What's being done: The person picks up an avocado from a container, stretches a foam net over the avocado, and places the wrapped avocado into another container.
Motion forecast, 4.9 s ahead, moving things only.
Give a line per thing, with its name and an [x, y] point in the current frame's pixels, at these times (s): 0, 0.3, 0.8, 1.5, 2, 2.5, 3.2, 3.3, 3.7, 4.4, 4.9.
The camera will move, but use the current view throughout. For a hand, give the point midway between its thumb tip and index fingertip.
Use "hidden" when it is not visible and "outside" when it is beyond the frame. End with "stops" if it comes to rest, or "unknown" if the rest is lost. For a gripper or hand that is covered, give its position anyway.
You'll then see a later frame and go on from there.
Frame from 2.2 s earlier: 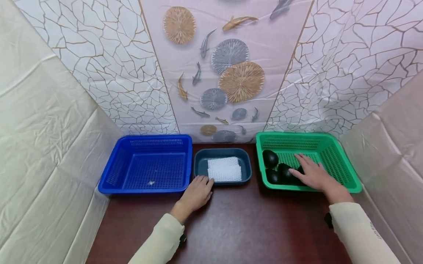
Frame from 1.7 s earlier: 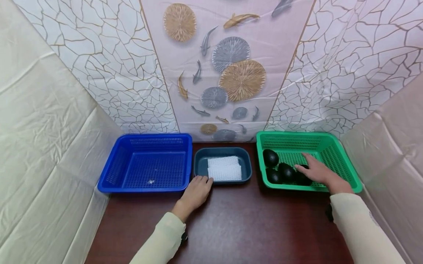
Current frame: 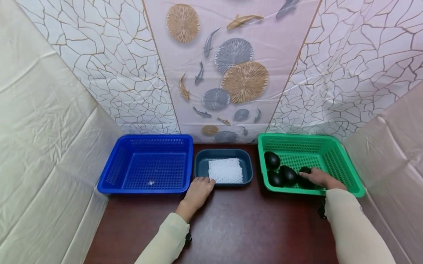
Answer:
dark green avocado: [305, 177] [307, 174] [305, 166] [294, 160] [285, 163] [275, 170] [258, 185] [255, 187] [245, 200] [243, 204] [242, 204]
right hand: [309, 169] [311, 168] [308, 162] [293, 157] [285, 160] [274, 166] [258, 183] [255, 185] [246, 198] [245, 202] [244, 202]

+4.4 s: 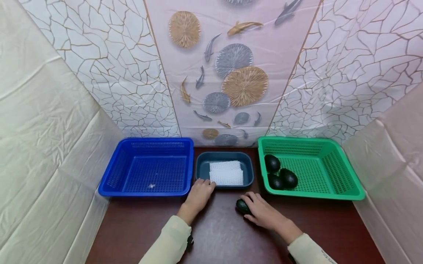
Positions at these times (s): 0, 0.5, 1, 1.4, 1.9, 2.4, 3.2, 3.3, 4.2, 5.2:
left hand: [215, 186] [215, 185] [215, 185] [216, 180] [221, 173] [221, 172] [222, 173] [222, 173] [222, 172] [225, 167]
right hand: [245, 204] [245, 205] [245, 205] [244, 204] [245, 204] [246, 201] [253, 184] [253, 183] [254, 179] [252, 169]

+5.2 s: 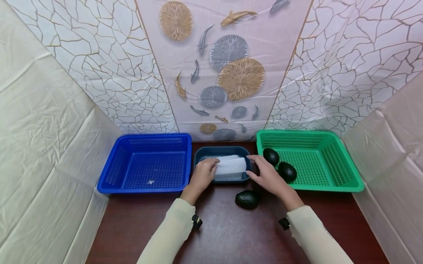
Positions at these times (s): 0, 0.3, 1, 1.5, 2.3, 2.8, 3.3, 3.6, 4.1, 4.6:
white foam net sleeve: [229, 166] [230, 165] [230, 166] [229, 166] [231, 170] [233, 172] stops
left hand: [223, 163] [223, 162] [223, 162] [221, 160] [229, 162] [239, 162] [237, 161] [235, 160] [232, 160] [237, 165]

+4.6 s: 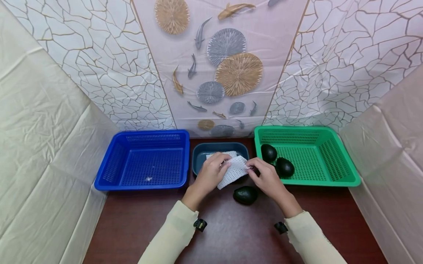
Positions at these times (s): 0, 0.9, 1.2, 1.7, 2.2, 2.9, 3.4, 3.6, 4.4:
left hand: [235, 161] [238, 166] [237, 165] [239, 164] [239, 165] [235, 161] [230, 156] stops

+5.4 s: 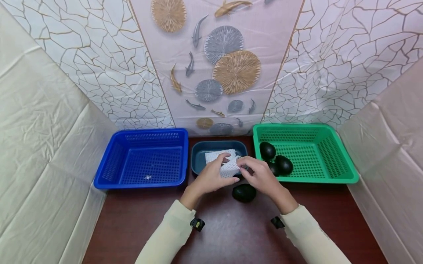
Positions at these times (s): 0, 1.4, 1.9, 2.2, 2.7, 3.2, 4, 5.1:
white foam net sleeve: [229, 167] [227, 166] [227, 165] [225, 166] [219, 167] [216, 168] stops
left hand: [238, 165] [233, 166] [229, 166] [227, 166] [221, 166] [217, 168] stops
right hand: [241, 167] [242, 169] [242, 168] [248, 169] [247, 183] [245, 190] [243, 191] [248, 190]

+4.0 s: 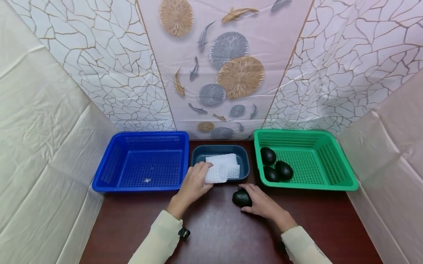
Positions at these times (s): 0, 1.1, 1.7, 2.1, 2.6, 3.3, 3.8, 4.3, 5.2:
dark green avocado: [243, 198] [249, 197] [254, 188] [257, 180] [251, 174] [246, 175] [242, 175] [239, 175] [235, 179]
white foam net sleeve: [216, 172] [216, 172] [218, 172] [221, 172] [224, 173] [229, 174] [229, 176] stops
left hand: [217, 172] [217, 173] [219, 171] [221, 170] [223, 170] [230, 174] [231, 174] [231, 174] [233, 177]
right hand: [244, 195] [249, 195] [255, 186] [257, 178] [251, 173] [246, 174] [247, 172] [246, 174] [243, 178]

